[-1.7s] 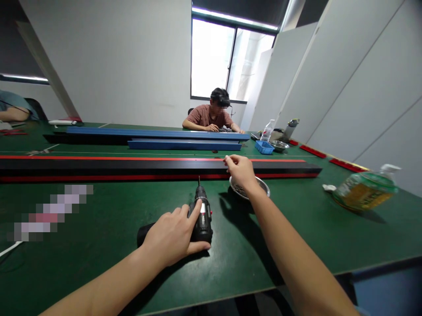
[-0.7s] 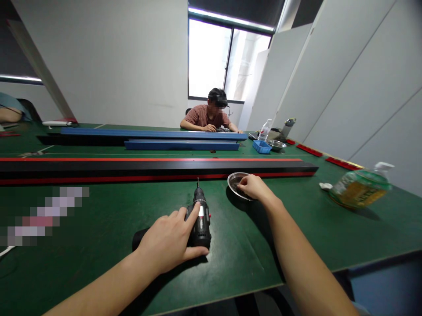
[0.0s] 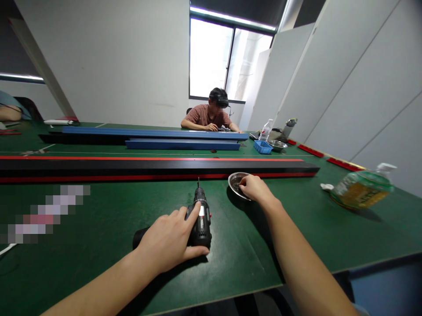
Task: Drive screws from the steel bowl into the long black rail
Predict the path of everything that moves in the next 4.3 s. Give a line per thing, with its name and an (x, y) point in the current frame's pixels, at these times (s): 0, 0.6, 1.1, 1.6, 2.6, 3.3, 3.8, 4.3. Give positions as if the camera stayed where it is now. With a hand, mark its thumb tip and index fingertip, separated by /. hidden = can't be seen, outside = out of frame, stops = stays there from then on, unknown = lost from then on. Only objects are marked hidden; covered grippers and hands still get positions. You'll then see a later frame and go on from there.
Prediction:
small dark screw: hidden hidden (236, 177) (235, 177) (200, 178) stops
right hand: (242, 187)/(239, 189) (240, 188)/(239, 189) (237, 180)/(237, 181) (236, 178)/(234, 179) (201, 177)/(199, 179) (202, 180)/(198, 179) (204, 181)/(198, 178) (204, 178)/(199, 175)

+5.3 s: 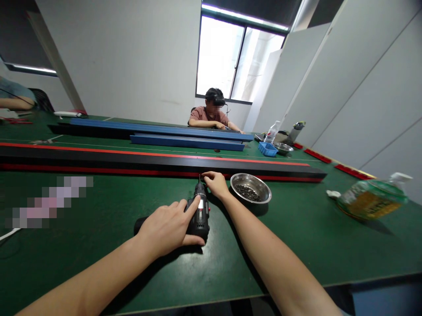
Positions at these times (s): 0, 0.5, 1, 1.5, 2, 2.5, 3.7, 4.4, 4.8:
right hand: (206, 178)/(200, 176) (234, 167)/(231, 172) (244, 181)/(244, 185) (236, 190)/(239, 194) (241, 196)/(239, 195) (242, 187)/(240, 187) (238, 189)/(238, 184) (239, 185)/(238, 184) (240, 181)/(240, 181)

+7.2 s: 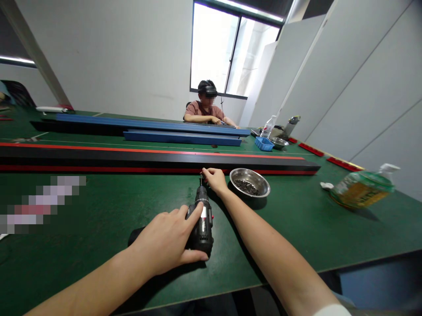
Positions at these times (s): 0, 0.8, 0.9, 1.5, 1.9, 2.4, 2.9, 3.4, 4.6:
black cordless drill: (200, 226) (201, 222) (200, 219) (198, 214) (199, 214) (199, 220) stops
small dark screw: hidden hidden hidden hidden hidden hidden (246, 169) (245, 166) (200, 170)
left hand: (205, 254)/(204, 205) (206, 247)/(203, 201) (206, 242)/(202, 199) (203, 236)/(200, 195) (203, 236)/(201, 195) (203, 243)/(202, 199) stops
right hand: (203, 169)/(201, 175) (205, 168)/(202, 172) (205, 169)/(202, 172) (215, 159)/(208, 164) (243, 174)/(246, 178) (245, 188)/(242, 186) (248, 172)/(246, 172) (247, 167)/(244, 165) (202, 165)/(198, 172)

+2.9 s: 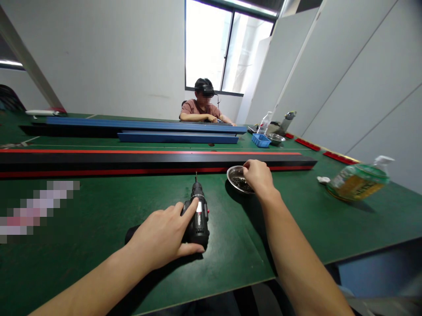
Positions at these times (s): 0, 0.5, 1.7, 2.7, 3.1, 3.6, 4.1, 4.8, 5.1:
black cordless drill: (196, 222) (197, 222) (198, 222) (198, 221) (198, 221) (198, 221) (198, 221) (197, 214) (197, 213)
small dark screw: (243, 167) (242, 164) (197, 169) (196, 170) (196, 170) (197, 170) (197, 170) hidden hidden
right hand: (245, 169)/(243, 170) (244, 164)/(241, 163) (199, 164)/(195, 171) (198, 162)/(192, 171) (197, 164)/(194, 170) (199, 163)/(193, 171) (198, 163)/(194, 172) (203, 165)/(198, 170) (200, 165)/(197, 169)

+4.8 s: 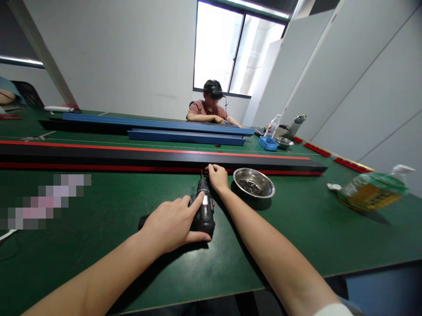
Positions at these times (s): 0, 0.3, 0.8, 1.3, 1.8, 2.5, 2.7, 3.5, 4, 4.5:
small dark screw: hidden hidden hidden hidden hidden (236, 168) (214, 168) (203, 172) stops
right hand: (209, 165)/(204, 170) (207, 165)/(203, 169) (241, 165)/(242, 171) (243, 189)/(245, 190) (247, 185)/(244, 188) (237, 170)/(234, 171) (216, 166)/(214, 172) (205, 170)/(202, 173) stops

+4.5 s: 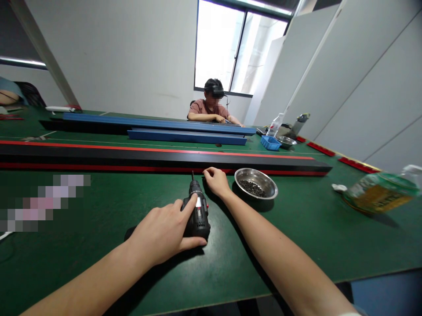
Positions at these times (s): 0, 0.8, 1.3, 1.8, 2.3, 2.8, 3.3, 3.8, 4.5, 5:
black cordless drill: (196, 217) (204, 227) (204, 226) (204, 227) (204, 227) (204, 227) (202, 219) (201, 216) (201, 219) (202, 222)
left hand: (203, 238)/(198, 196) (207, 257)/(207, 204) (206, 258)/(207, 204) (207, 258)/(208, 205) (208, 259)/(208, 204) (207, 258)/(208, 204) (209, 242)/(205, 197) (207, 239)/(204, 195) (206, 242)/(203, 198) (206, 246)/(205, 200)
right hand: (205, 171)/(202, 174) (209, 171)/(205, 171) (209, 174)/(205, 172) (209, 173)/(206, 172) (211, 175)/(205, 172) (212, 175)/(206, 169) (211, 174)/(205, 171) (212, 168)/(208, 167) (249, 177)/(248, 180) (248, 188)/(245, 189)

